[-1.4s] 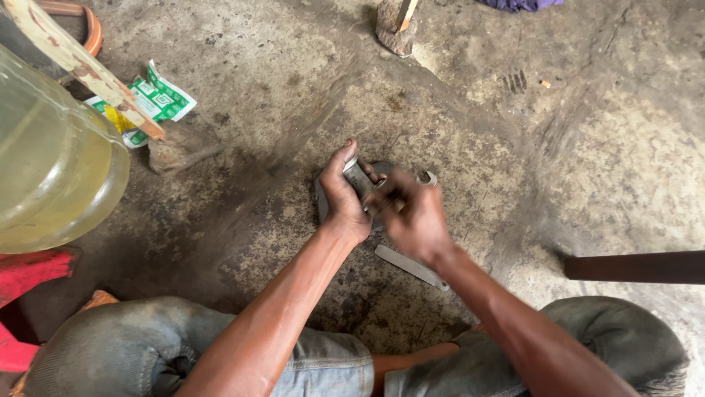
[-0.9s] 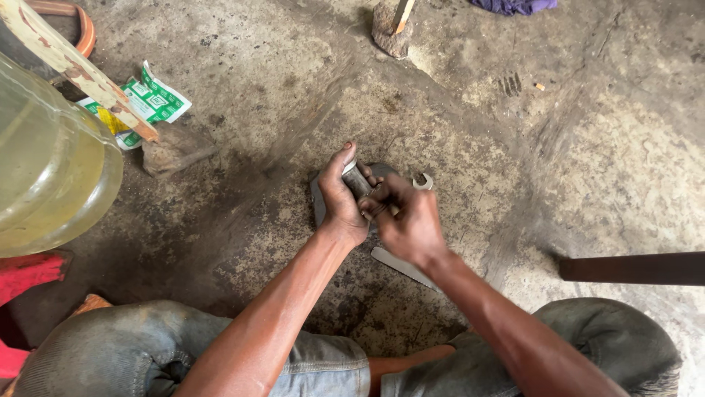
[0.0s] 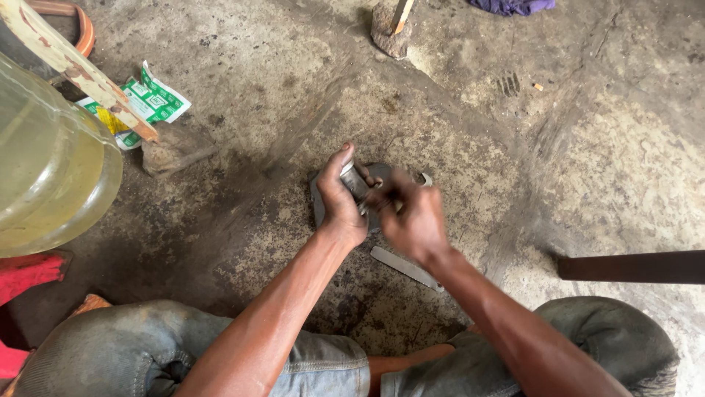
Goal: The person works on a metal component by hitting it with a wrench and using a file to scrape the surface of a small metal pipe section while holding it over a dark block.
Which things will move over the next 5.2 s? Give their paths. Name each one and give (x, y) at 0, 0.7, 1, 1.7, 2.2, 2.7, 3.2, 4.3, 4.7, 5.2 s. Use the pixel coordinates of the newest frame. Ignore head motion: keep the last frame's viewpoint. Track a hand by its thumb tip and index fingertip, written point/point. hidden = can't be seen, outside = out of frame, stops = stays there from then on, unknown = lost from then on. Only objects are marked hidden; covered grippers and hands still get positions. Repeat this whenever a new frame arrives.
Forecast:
small piece of sandpaper: hidden hidden (416, 187) (393, 197) (391, 203) (393, 203) (396, 194) stops
left hand: (344, 151)/(358, 167) (345, 150)/(357, 165) (325, 136)/(345, 150) (339, 147)/(356, 159) (345, 154)/(360, 167) (345, 156)/(358, 167) (348, 157)/(363, 168) stops
right hand: (392, 193)/(378, 189) (395, 196)/(380, 193) (414, 161)/(414, 163) (375, 199)/(382, 185) (385, 198)/(380, 193) stops

